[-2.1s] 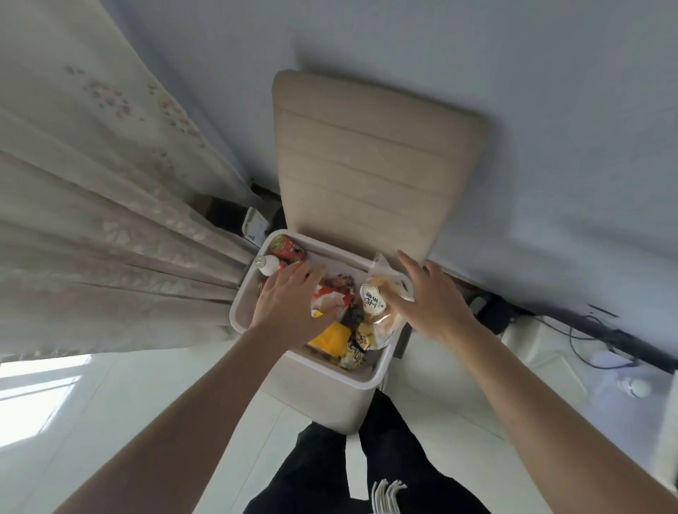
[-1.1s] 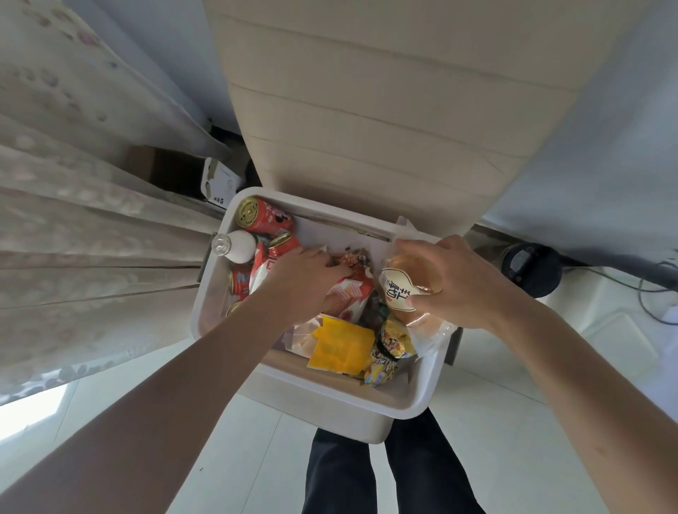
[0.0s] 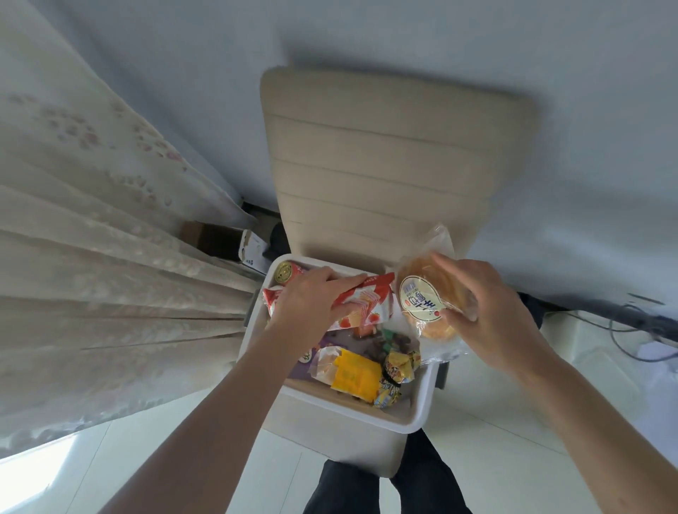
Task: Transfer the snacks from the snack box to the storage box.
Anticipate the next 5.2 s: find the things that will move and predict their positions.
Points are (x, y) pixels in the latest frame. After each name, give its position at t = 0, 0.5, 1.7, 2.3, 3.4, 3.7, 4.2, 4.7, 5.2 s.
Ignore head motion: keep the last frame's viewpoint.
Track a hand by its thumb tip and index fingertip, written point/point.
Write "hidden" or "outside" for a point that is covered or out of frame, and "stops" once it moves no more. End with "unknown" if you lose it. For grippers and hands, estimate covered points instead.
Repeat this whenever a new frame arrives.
red and white snack packet: (339, 301) (297, 273) hidden hidden hidden hidden hidden hidden hidden
round bread in clear wrapper: (432, 299) (479, 257) hidden hidden hidden hidden hidden hidden hidden
left hand: (359, 298)/(361, 269) (303, 269)/(294, 214) unknown
right hand: (442, 313)/(435, 253) (505, 290)/(524, 170) unknown

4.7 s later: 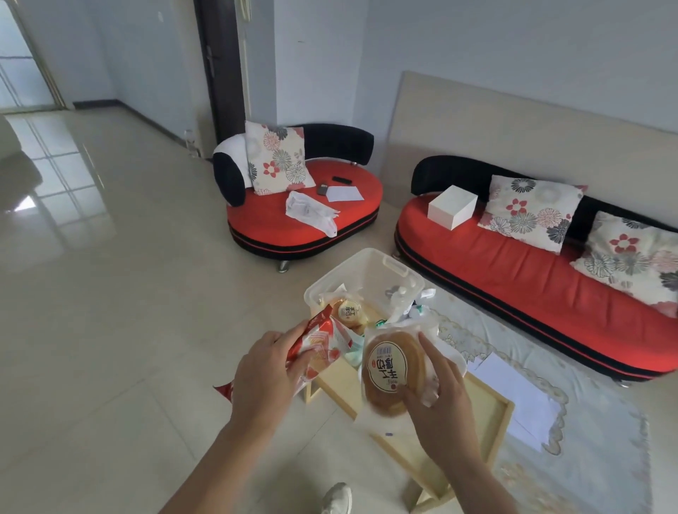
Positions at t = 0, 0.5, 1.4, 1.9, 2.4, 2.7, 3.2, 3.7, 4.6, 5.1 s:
red and white snack packet: (308, 348) (323, 284) (356, 275) (344, 303) (344, 303) (344, 303) (344, 303) hidden hidden hidden
round bread in clear wrapper: (394, 372) (383, 311) (386, 301) (360, 317) (360, 317) (360, 317) (360, 317) hidden hidden hidden
left hand: (312, 351)/(302, 320) (327, 274)/(320, 260) (364, 257)/(362, 252) (351, 276)/(352, 259) (357, 264)/(368, 247) (384, 271)/(404, 251) (475, 423)/(532, 389) outside unknown
right hand: (402, 393)/(419, 338) (389, 312)/(404, 278) (387, 292)/(405, 270) (366, 289)/(391, 285) (376, 278)/(406, 275) (398, 286)/(440, 287) (501, 454)/(614, 511) unknown

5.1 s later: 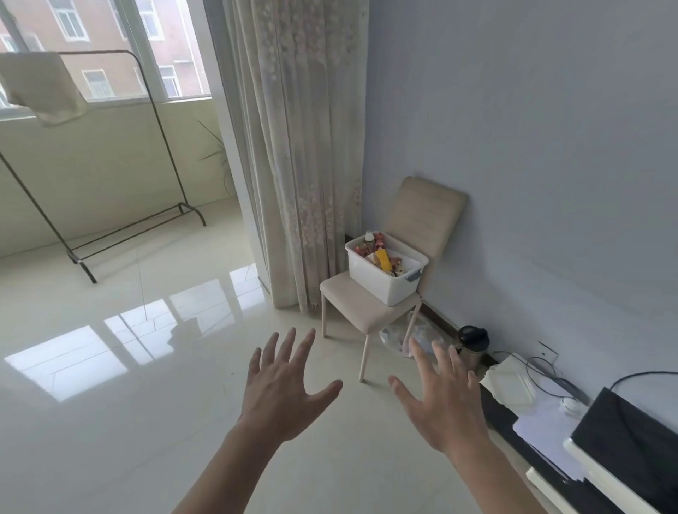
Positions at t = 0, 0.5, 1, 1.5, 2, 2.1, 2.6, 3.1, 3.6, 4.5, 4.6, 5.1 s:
yellow-topped bread packet: (382, 260) (382, 260) (382, 260) (382, 260) (382, 260) (382, 260) (382, 260) (382, 260) (384, 261) (389, 238) (393, 228) (412, 178)
tied yellow patterned snack bag: (397, 267) (397, 267) (397, 267) (397, 267) (397, 267) (397, 267) (397, 267) (397, 267) (398, 269) (406, 249) (412, 239) (431, 197)
left hand: (339, 378)/(312, 322) (369, 276)/(347, 248) (358, 240)/(344, 223) (358, 215)/(352, 203) (376, 218)/(374, 205) (379, 215)/(377, 205) (384, 226)/(386, 220) (381, 252)/(392, 242) (381, 264)/(393, 258) (388, 242)/(394, 232) (392, 232)/(397, 222) (412, 180)/(418, 175)
right hand: (396, 374)/(414, 333) (412, 277)/(426, 260) (396, 248)/(412, 241) (383, 224)/(400, 223) (393, 222)/(406, 219) (396, 220)/(408, 218) (401, 236)/(413, 238) (392, 253)/(405, 255) (391, 266)/(404, 263) (406, 248)/(416, 240) (411, 238)/(421, 230) (431, 198)/(441, 183)

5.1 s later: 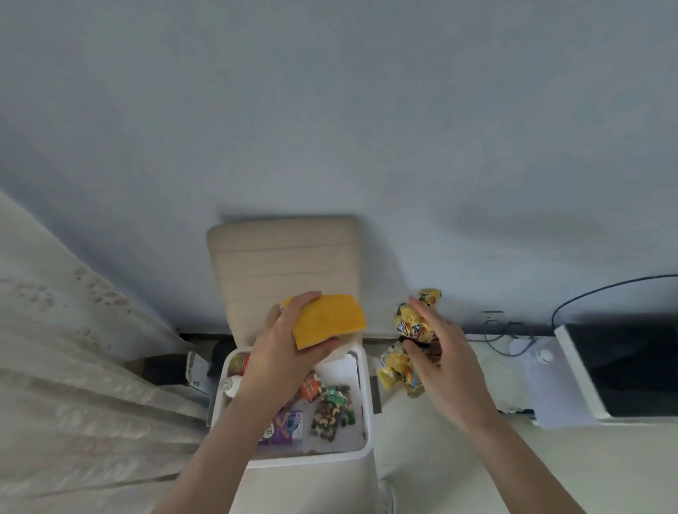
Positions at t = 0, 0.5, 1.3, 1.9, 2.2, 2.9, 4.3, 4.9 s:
yellow-topped bread packet: (325, 321) (471, 381) hidden hidden hidden hidden hidden hidden
tied yellow patterned snack bag: (410, 342) (590, 482) hidden hidden hidden hidden hidden hidden
left hand: (342, 341)/(319, 292) (487, 440)/(491, 349) unknown
right hand: (406, 341)/(410, 296) (595, 495)/(656, 446) unknown

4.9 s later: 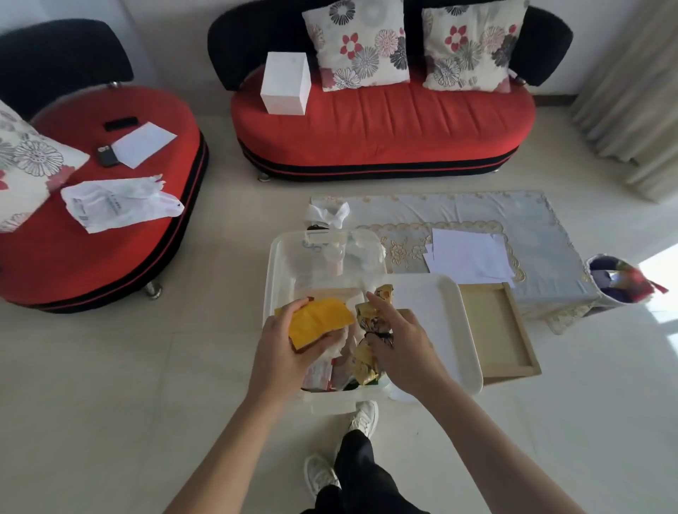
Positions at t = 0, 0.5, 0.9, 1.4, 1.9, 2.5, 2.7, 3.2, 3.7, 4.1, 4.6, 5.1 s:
yellow-topped bread packet: (319, 323) (308, 358) (308, 358) (308, 358) (308, 358) hidden hidden hidden hidden hidden hidden hidden
tied yellow patterned snack bag: (372, 336) (349, 346) (349, 346) (349, 346) (349, 346) hidden hidden hidden hidden hidden hidden hidden
left hand: (340, 337)/(311, 298) (341, 343)/(306, 290) (349, 345)/(318, 282) (469, 383)/(443, 305) outside unknown
right hand: (375, 331)/(371, 289) (362, 329)/(379, 285) (382, 328)/(404, 277) (530, 400)/(560, 335) outside unknown

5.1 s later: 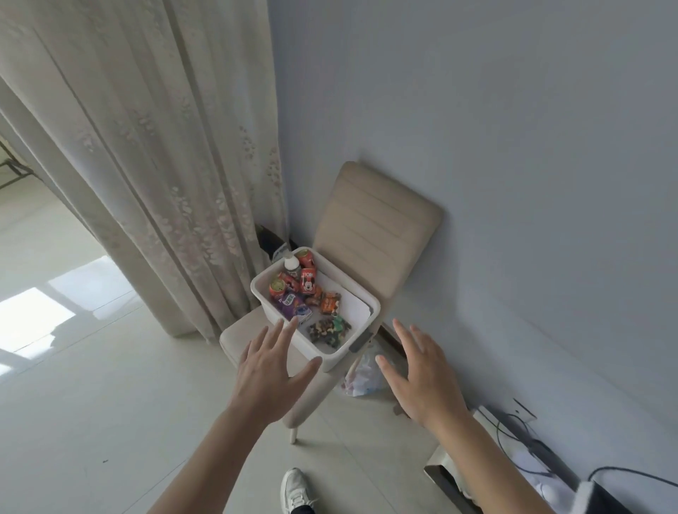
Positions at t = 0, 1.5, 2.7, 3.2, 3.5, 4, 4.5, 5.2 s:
green-trimmed mixed nut packet: (329, 325) (329, 325) (331, 327) (332, 323) (331, 318) (313, 257) (238, 173) outside
orange-labelled nut packet: (331, 303) (331, 303) (331, 300) (335, 295) (338, 288) (344, 224) (297, 151) (15, 339)
left hand: (318, 352)/(292, 310) (328, 328)/(323, 309) (327, 337)/(327, 312) (328, 333)/(334, 312) (331, 326)/(333, 305) (315, 269)/(311, 243) (248, 194)/(222, 152) outside
right hand: (380, 354)/(398, 317) (339, 301)/(340, 289) (334, 307)/(331, 291) (338, 303)/(335, 286) (341, 297)/(338, 278) (350, 239)/(347, 213) (310, 171)/(300, 133) (86, 345)/outside

